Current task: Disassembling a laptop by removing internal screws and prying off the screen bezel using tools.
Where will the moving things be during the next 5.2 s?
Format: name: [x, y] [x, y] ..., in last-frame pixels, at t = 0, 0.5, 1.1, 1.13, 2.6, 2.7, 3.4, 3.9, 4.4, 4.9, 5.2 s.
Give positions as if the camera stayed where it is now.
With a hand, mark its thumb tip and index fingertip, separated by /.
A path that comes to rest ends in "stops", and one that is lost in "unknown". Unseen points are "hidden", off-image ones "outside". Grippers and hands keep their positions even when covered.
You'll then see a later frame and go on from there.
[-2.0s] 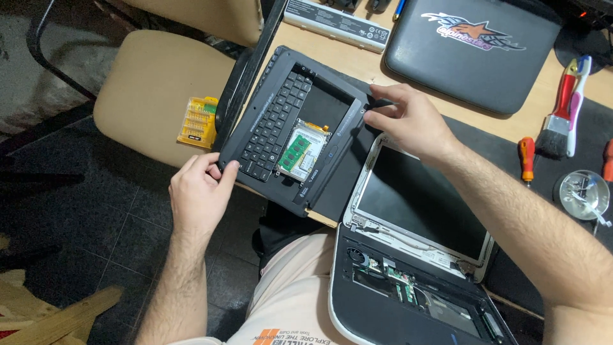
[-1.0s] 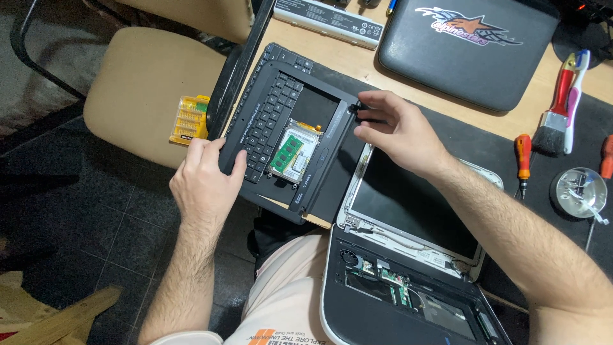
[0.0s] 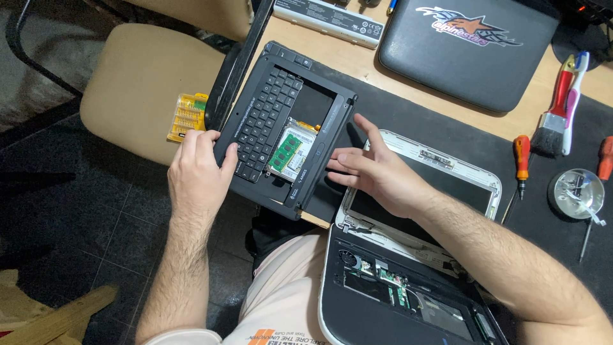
hard drive with green RAM stick on top: [292, 151] [292, 151] [292, 151] [292, 151] [292, 151] [292, 151] [289, 155] [289, 157] [278, 146] stops
left hand: [231, 146]/[217, 136] [225, 141]/[213, 129] [226, 138]/[218, 123] [226, 138]/[217, 122] [276, 171]/[292, 139] [266, 175]/[291, 127] [264, 180]/[308, 126] [262, 175]/[311, 130] [251, 166]/[296, 120] [254, 166]/[297, 125] [247, 132]/[259, 105]
right hand: [340, 155]/[356, 118] [339, 153]/[342, 114] [333, 175]/[332, 136] [335, 175]/[332, 137] [447, 212]/[448, 208] [407, 214]/[408, 209] [314, 173]/[317, 168] [307, 178]/[312, 172] [307, 177]/[312, 173] [308, 170]/[313, 166] [312, 169]/[316, 163]

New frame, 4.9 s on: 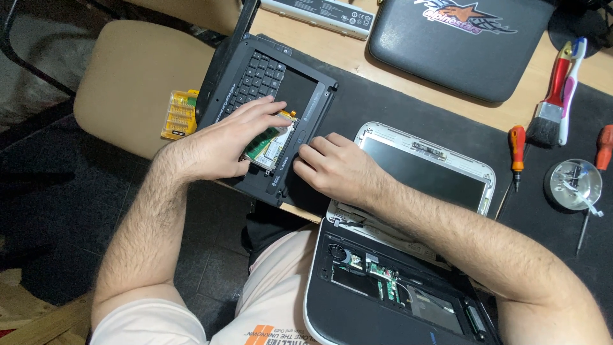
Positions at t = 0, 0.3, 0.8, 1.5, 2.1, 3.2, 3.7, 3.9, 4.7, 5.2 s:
red and orange screwdriver: [517, 151] [517, 151] [517, 151] [517, 151] [517, 151] [517, 151] [515, 149] [507, 147] [535, 182] [540, 183]
left hand: [245, 163]/[287, 121] [237, 129]/[248, 100] [223, 103]/[219, 89] [229, 102]/[228, 92] [285, 155]/[257, 112] [297, 161]/[283, 129] [386, 179]/[388, 145] [388, 181]/[389, 142] [389, 180]/[387, 152] [389, 179]/[387, 154]
right hand: [300, 166]/[305, 162] [305, 165]/[309, 159] [306, 190]/[306, 156] [306, 199]/[304, 161] [308, 200]/[305, 162] [365, 194]/[359, 169] [526, 167]/[537, 159] [512, 166]/[522, 153] [513, 186]/[532, 171] [523, 186]/[553, 167]

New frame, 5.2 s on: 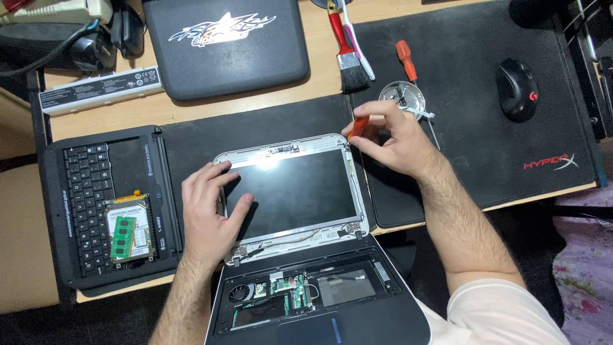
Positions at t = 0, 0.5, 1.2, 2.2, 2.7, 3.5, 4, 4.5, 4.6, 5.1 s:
red and orange screwdriver: [358, 127] [364, 127] [363, 122] [432, 85] [430, 75] [212, 139] [209, 145] [210, 142] [210, 144] [203, 159]
left hand: [251, 195]/[237, 175] [251, 193]/[239, 177] [252, 193]/[241, 179] [248, 194]/[239, 180] [232, 189]/[222, 175] [236, 197]/[225, 185] stops
right hand: [352, 135]/[357, 110] [369, 120]/[360, 116] [376, 99]/[357, 107] [414, 85]/[427, 71] [410, 76]/[409, 80] [207, 156]/[201, 134] [206, 162]/[204, 138] [202, 161]/[204, 137] [203, 162]/[203, 138] [202, 172]/[197, 161]

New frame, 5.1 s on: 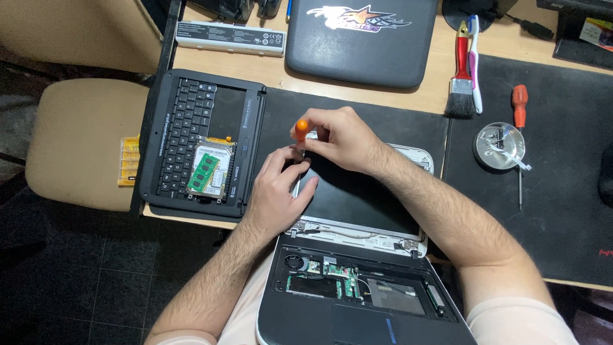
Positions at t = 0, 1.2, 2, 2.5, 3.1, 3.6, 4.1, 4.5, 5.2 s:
red and orange screwdriver: [302, 132] [309, 130] [312, 126] [305, 125] [315, 114] [487, 123] [556, 121] [474, 203] [463, 222]
right hand: [297, 144]/[298, 133] [314, 108]/[302, 113] [309, 119]/[303, 107] [309, 118]/[294, 110] [316, 110]/[301, 100] [461, 127]/[467, 115] [533, 122]/[534, 124] [452, 214]/[497, 174] [436, 227]/[486, 206]

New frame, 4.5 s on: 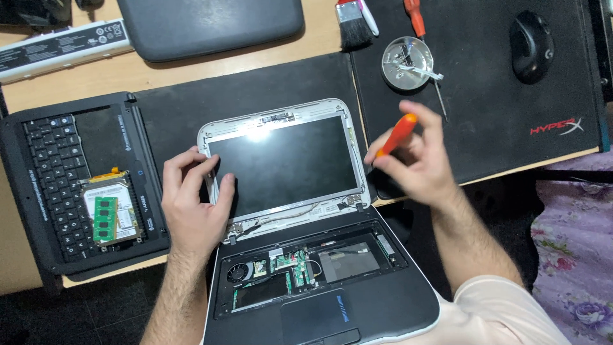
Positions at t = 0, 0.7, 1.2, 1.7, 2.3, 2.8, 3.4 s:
red and orange screwdriver: [394, 138] [390, 161] [388, 174] [383, 182] [392, 183] [388, 180] [389, 176]
right hand: [378, 157]/[405, 100] [370, 175]/[405, 137] [372, 188]/[400, 160] [405, 191]/[397, 190] [408, 181]/[392, 173] [407, 174]/[389, 172] [414, 172]/[382, 163]

